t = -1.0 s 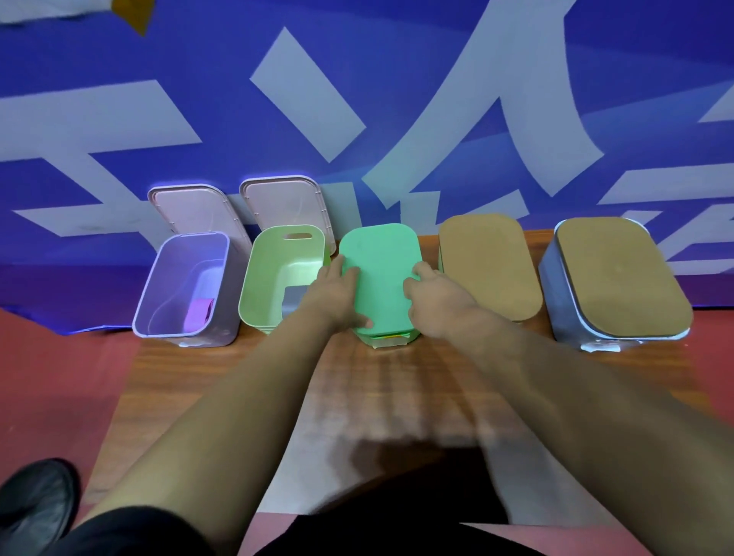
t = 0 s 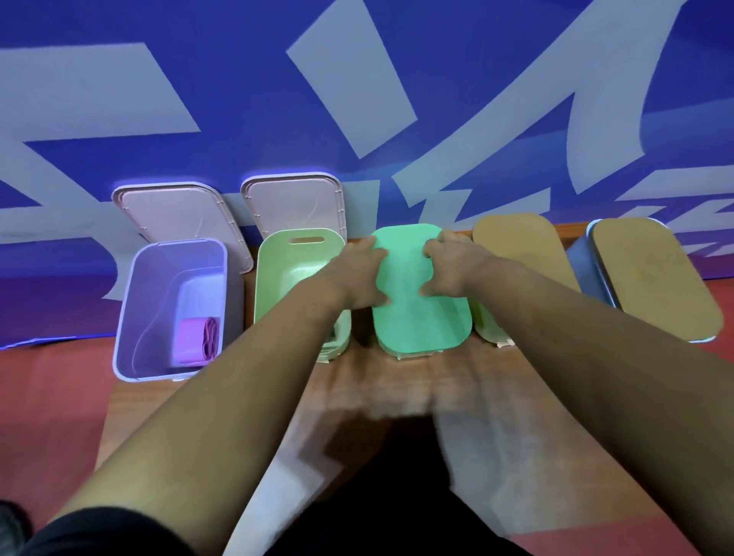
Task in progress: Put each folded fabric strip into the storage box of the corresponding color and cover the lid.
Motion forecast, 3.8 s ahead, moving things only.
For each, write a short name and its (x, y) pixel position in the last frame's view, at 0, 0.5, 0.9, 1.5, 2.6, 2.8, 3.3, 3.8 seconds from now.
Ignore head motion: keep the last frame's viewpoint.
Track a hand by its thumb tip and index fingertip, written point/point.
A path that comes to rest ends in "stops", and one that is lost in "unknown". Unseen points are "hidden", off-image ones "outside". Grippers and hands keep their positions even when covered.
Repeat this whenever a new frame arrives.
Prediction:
green plastic lid: (417, 288) (380, 292) stops
pale pink plastic lid: (296, 209) (300, 204) (295, 211) (295, 282) (264, 304) stops
pale pink plastic lid: (181, 218) (181, 218) (181, 218) (181, 218) (181, 218) (192, 221) (186, 219) (166, 263)
left hand: (389, 300)/(383, 255) (253, 198)/(257, 180) (245, 208)/(263, 201) (264, 354)/(279, 331) (194, 286)/(212, 283) (140, 236)/(143, 212) (109, 223)/(122, 214) (102, 313)/(105, 300)
right hand: (416, 291)/(430, 257) (328, 214)/(326, 182) (323, 195)/(319, 197) (348, 342)/(339, 326) (268, 285)/(273, 288) (225, 248)/(226, 238) (188, 216)/(189, 207) (183, 301)/(174, 290)

